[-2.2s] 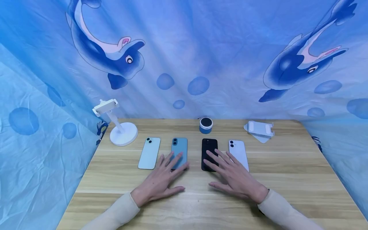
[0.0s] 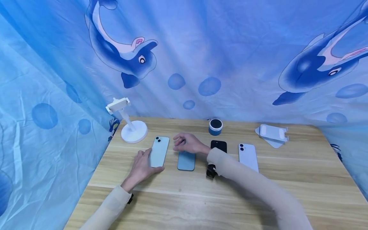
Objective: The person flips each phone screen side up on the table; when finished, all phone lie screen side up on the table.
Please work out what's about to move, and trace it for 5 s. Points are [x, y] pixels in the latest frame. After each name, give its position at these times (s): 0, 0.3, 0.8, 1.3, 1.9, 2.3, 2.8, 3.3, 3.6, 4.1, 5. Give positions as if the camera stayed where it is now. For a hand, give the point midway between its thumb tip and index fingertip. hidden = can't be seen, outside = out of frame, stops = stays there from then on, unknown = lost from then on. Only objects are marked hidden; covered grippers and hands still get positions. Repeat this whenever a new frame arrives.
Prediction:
left hand: [152, 159] [152, 158] [153, 159] [153, 160] [154, 160] [153, 159] [153, 159] [155, 160] [156, 159] [151, 155] [144, 154]
right hand: [170, 145] [167, 141] [163, 141] [162, 143] [163, 144] [162, 143] [164, 142] [162, 145] [160, 145] stops

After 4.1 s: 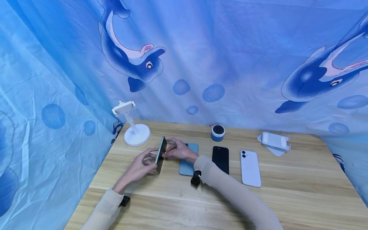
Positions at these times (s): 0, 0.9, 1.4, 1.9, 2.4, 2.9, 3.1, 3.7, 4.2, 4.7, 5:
left hand: [154, 158] [147, 157] [147, 159] [148, 161] [149, 161] [149, 160] [149, 160] [160, 155] [183, 166] [189, 170] [191, 170]
right hand: [160, 148] [161, 150] [162, 150] [162, 149] [162, 151] [163, 153] [164, 152] [179, 146] [190, 144] [193, 146] [193, 147]

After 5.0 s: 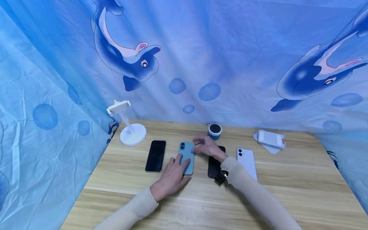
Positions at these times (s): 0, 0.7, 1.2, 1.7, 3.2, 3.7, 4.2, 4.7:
left hand: [187, 169] [189, 168] [190, 167] [190, 167] [187, 161] [186, 159] stops

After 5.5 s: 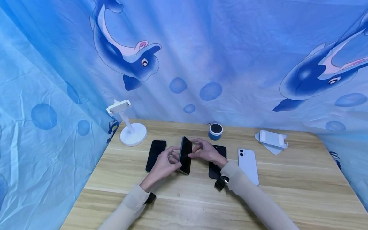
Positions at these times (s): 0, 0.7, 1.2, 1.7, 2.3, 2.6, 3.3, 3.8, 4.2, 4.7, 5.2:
left hand: [177, 158] [173, 161] [173, 163] [174, 164] [173, 164] [174, 162] [183, 160] [206, 168] [216, 174] [221, 175] [223, 173]
right hand: [186, 149] [185, 150] [185, 150] [185, 150] [185, 150] [185, 150] [199, 148] [213, 149] [219, 148] stops

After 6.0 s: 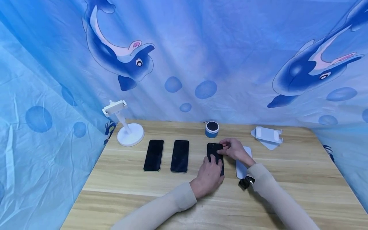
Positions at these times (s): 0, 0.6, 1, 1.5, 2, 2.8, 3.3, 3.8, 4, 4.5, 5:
black phone: [216, 159] [216, 158] [215, 158] [215, 157] [214, 156] [213, 155] [209, 156] [207, 157] [206, 157] stops
left hand: [220, 170] [220, 167] [220, 168] [217, 164] [215, 163] [213, 160] [204, 158] [199, 160] [198, 161] [195, 163] [196, 164]
right hand: [216, 148] [216, 147] [215, 145] [216, 142] [216, 141] [213, 145] [209, 147] [208, 149] stops

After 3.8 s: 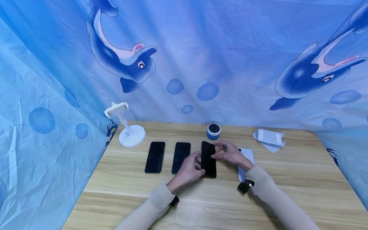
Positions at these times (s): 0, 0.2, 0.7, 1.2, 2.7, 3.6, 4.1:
left hand: [201, 162] [199, 164] [197, 165] [198, 167] [199, 165] [218, 166] [237, 176]
right hand: [210, 151] [210, 151] [208, 152] [208, 151] [211, 154] [224, 155] [240, 154]

